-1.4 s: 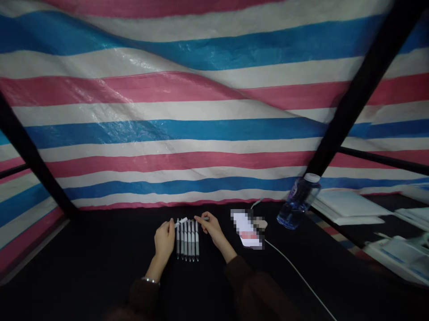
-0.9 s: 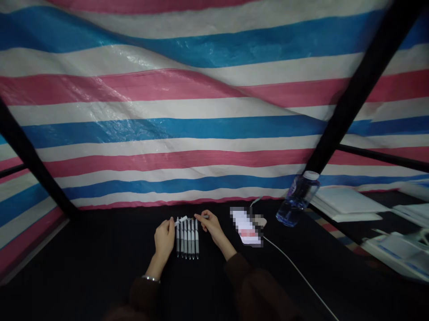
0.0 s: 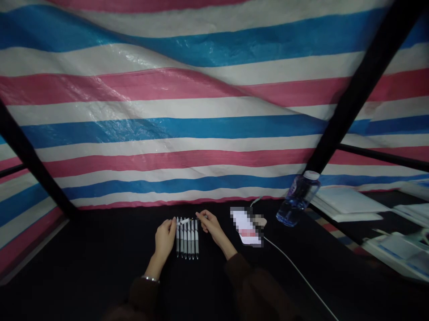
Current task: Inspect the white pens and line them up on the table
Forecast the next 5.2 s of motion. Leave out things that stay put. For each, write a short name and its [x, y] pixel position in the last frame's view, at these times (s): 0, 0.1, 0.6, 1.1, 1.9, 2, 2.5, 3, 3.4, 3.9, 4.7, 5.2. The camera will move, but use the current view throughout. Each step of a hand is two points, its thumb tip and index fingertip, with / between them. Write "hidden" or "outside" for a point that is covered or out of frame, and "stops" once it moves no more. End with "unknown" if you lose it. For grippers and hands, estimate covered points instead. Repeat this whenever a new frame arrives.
white pen with grey grip: [186, 220] [186, 220] [188, 221] [188, 222] [188, 221] [188, 221] [187, 222] [186, 223] [183, 223] [180, 219] [171, 222] [173, 224]
left hand: [175, 220]/[175, 232] [177, 220]/[175, 231] [182, 225]/[184, 222] [180, 226]/[183, 223] [181, 225]/[183, 222] [181, 225]/[183, 222] [181, 225]/[183, 222] [184, 225]/[183, 221] [182, 223]/[179, 219] [179, 219]/[175, 216] [165, 215]/[159, 212] [166, 215]/[160, 210]
right hand: [197, 215]/[202, 218] [199, 214]/[202, 217] [195, 218]/[196, 216] [193, 218]/[194, 221] [197, 212]/[203, 222] [197, 211]/[203, 223] [197, 212]/[203, 223] [198, 211]/[206, 227] [196, 214]/[204, 227] [191, 219]/[198, 229] [201, 210]/[199, 225] [201, 209]/[200, 224]

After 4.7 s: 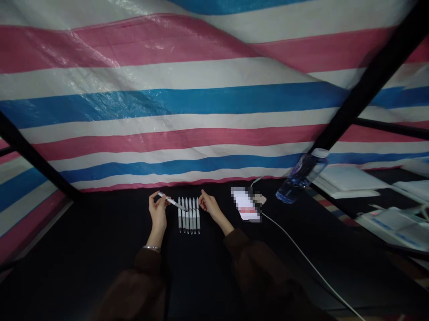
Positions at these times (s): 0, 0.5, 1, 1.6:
white pen with grey grip: [172, 202] [174, 204] [171, 203] [168, 211]

